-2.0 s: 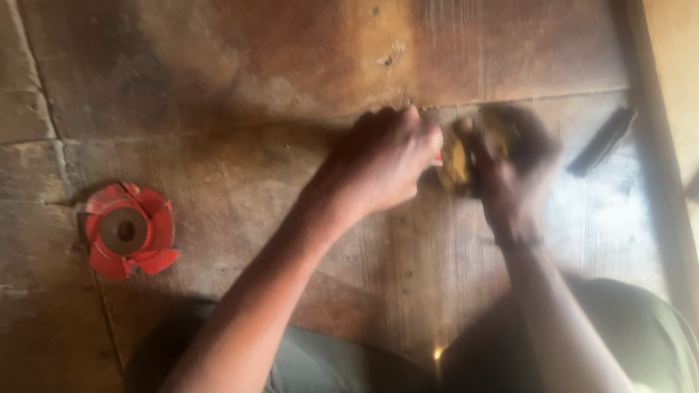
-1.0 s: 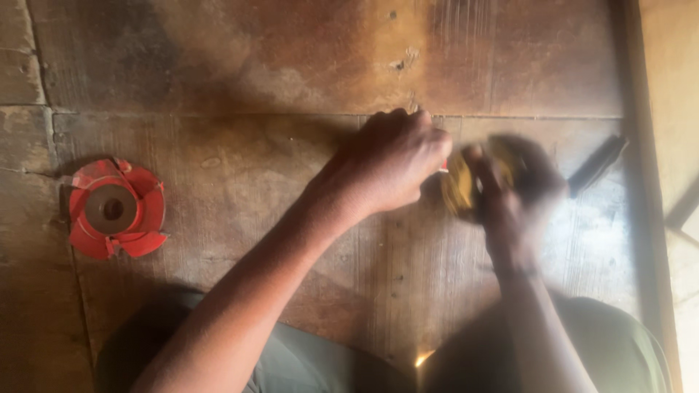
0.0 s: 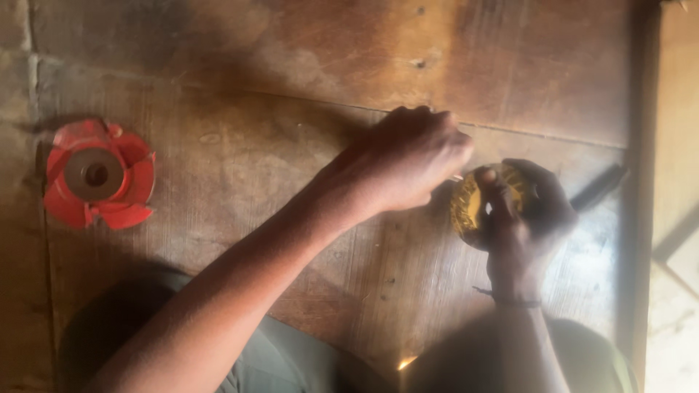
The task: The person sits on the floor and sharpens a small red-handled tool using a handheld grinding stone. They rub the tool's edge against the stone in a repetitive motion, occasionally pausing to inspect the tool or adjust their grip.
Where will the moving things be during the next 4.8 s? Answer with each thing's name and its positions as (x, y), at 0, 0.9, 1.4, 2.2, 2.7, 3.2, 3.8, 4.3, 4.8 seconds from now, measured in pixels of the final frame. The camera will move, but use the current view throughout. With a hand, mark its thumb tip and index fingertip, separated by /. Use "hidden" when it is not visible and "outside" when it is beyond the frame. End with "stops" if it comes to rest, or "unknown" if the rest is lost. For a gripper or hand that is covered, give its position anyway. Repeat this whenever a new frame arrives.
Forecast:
red cutter head: (457, 177) (455, 177) (453, 170) (450, 172) (446, 164) (455, 163) (450, 164) (441, 164) (427, 157)
round grinding disc: (490, 205) (487, 204) (478, 177) (480, 202) (472, 185) (476, 179) (473, 180) (481, 194) (470, 167)
left hand: (426, 156)/(429, 162) (420, 154)/(423, 159) (422, 158)/(416, 159) (419, 153)/(426, 149) (416, 150)/(423, 144) (416, 149)/(420, 146) (418, 151)/(423, 144) (406, 154)/(411, 149) (397, 146)/(401, 162)
right hand: (486, 159)/(507, 149) (484, 157)/(503, 144) (481, 151)/(495, 143) (470, 153)/(484, 142) (474, 156)/(490, 146) (470, 153)/(490, 145) (470, 155)/(488, 146) (476, 152)/(497, 142) (473, 143)/(485, 136)

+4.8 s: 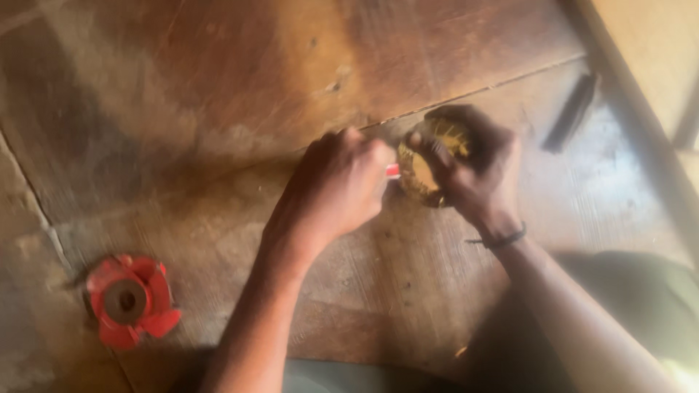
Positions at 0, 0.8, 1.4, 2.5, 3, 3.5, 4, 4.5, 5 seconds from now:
round grinding disc: (436, 162) (453, 167) (461, 171) (439, 150) (458, 170) (436, 152) (456, 168) (437, 159) (443, 166)
left hand: (359, 175)/(369, 187) (379, 167)/(383, 175) (371, 172)/(383, 175) (375, 172)/(379, 180) (371, 168)/(378, 177) (367, 169)/(373, 182) (366, 169)/(376, 175) (367, 171)/(375, 176) (375, 169)/(386, 172)
right hand: (422, 142)/(438, 125) (431, 137)/(442, 119) (435, 132)/(443, 115) (431, 127)/(441, 108) (430, 132)/(441, 111) (433, 138)/(442, 115) (432, 139)/(444, 119) (428, 139)/(440, 117) (419, 141)/(437, 120)

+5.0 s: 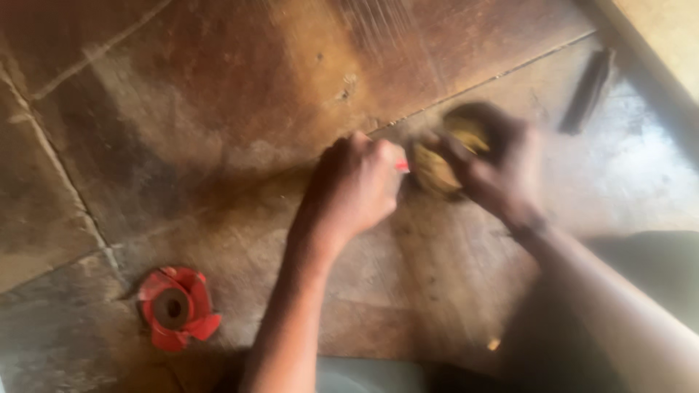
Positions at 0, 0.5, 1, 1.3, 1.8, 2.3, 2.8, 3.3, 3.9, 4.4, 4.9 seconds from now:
red cutter head: (401, 167) (394, 159) (393, 159) (389, 153) (377, 149) (375, 144) (389, 144) (392, 151) (395, 156) (392, 152) (394, 160)
round grinding disc: (452, 157) (527, 154) (450, 174) (438, 168) (431, 174) (431, 173) (429, 165) (431, 171) (437, 171) (424, 149) (435, 155)
left hand: (383, 167)/(395, 170) (367, 169)/(376, 171) (369, 163)/(378, 168) (365, 166)/(376, 169) (367, 161)/(370, 156) (362, 157)/(368, 154) (358, 162)/(364, 161) (367, 160)/(368, 156) (368, 163)/(369, 164) (370, 165)/(372, 163) (365, 167)/(372, 170)
right hand: (424, 135)/(443, 111) (524, 125)/(526, 114) (422, 145)/(446, 123) (419, 141)/(433, 120) (412, 143)/(428, 123) (410, 141)/(421, 119) (405, 143)/(423, 116) (410, 146)/(426, 124) (414, 138)/(435, 119) (419, 135)/(437, 117) (412, 132)/(434, 113)

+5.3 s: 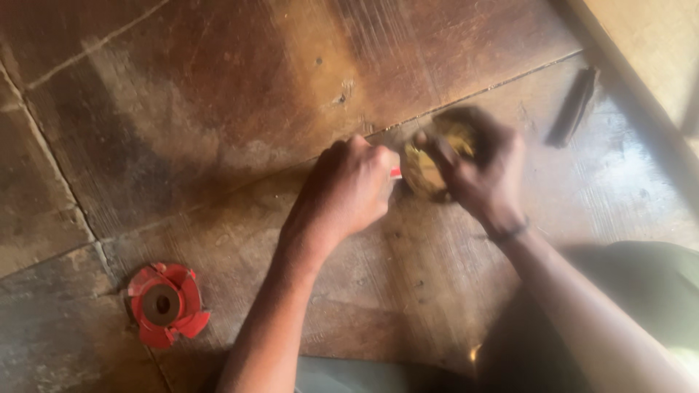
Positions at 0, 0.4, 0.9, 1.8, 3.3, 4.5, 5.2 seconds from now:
red cutter head: (394, 172) (389, 171) (388, 166) (391, 167) outside hidden outside
round grinding disc: (439, 159) (443, 169) (434, 155) (441, 154) (559, 340) stops
left hand: (370, 179)/(381, 184) (372, 173)/(381, 178) (378, 174)/(387, 181) (385, 175)/(388, 177) outside outside outside
right hand: (421, 134)/(440, 112) (424, 149)/(442, 127) (426, 135)/(440, 110) (428, 141)/(441, 118) outside (683, 333)/(519, 331) outside/(557, 217)

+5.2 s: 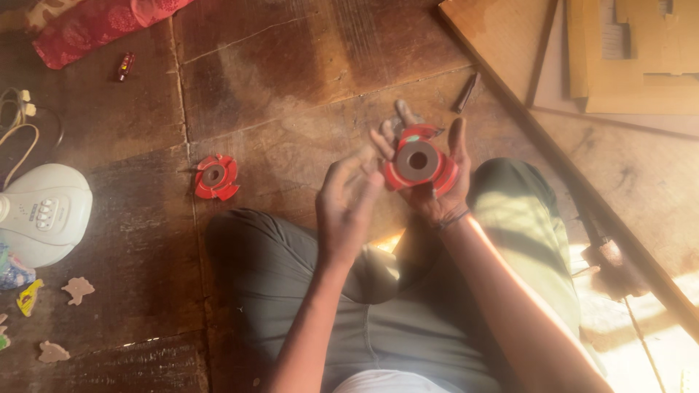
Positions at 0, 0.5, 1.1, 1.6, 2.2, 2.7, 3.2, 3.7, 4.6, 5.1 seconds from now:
red cutter head: (418, 162) (413, 154) (379, 178) (374, 173) (364, 188) (364, 188) (364, 188) (364, 188) (376, 201) (379, 201)
round grinding disc: (398, 139) (398, 139) (398, 139) (398, 139) (398, 139) (398, 139) (398, 139) (398, 139) (405, 163) (410, 145)
left hand: (378, 173)/(369, 148) (337, 159)/(353, 155) (369, 177)/(355, 175) (362, 170)/(350, 178) (355, 115)/(362, 108) (357, 94)/(384, 76) (348, 98)/(390, 91) (322, 119)/(344, 118) (386, 228)/(364, 179) (380, 228)/(373, 174)
right hand: (469, 117)/(402, 102) (431, 137)/(411, 124) (383, 169)/(380, 177) (373, 189)/(385, 176) (425, 107)/(390, 121) (407, 83)/(369, 78) (456, 74)/(455, 54) (416, 136)/(435, 105) (404, 187)/(426, 145) (414, 151)/(416, 137)

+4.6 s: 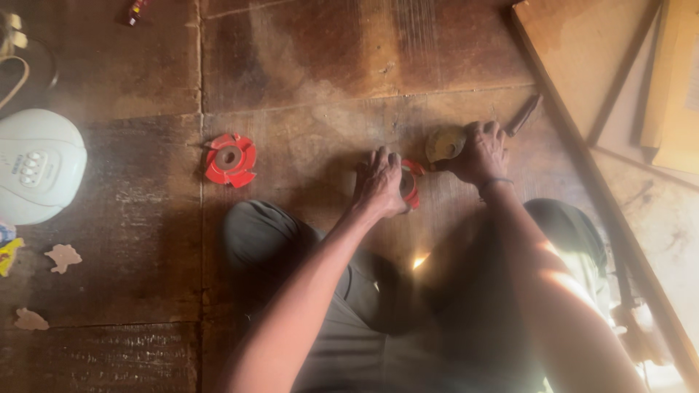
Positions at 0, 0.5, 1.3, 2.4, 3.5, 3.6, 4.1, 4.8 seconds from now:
red cutter head: (405, 183) (409, 184) (364, 144) (371, 138) (372, 127) (374, 129) (376, 126) (387, 139)
round grinding disc: (447, 147) (462, 130) (476, 121) (480, 101) (486, 106) (466, 105) (411, 127) (408, 135)
left hand: (410, 212)/(394, 156) (403, 211)/(406, 153) (356, 121)/(382, 134) (371, 144)/(363, 141) (368, 137)/(372, 136) (369, 136)/(374, 136) (371, 127)/(379, 128) (372, 138)/(379, 138)
right hand: (436, 171)/(469, 128) (459, 135)/(465, 119) (489, 119)/(492, 109) (466, 117)/(471, 122) (496, 103)/(491, 105) (486, 113)/(484, 107) (406, 117)/(417, 111) (398, 126)/(409, 114)

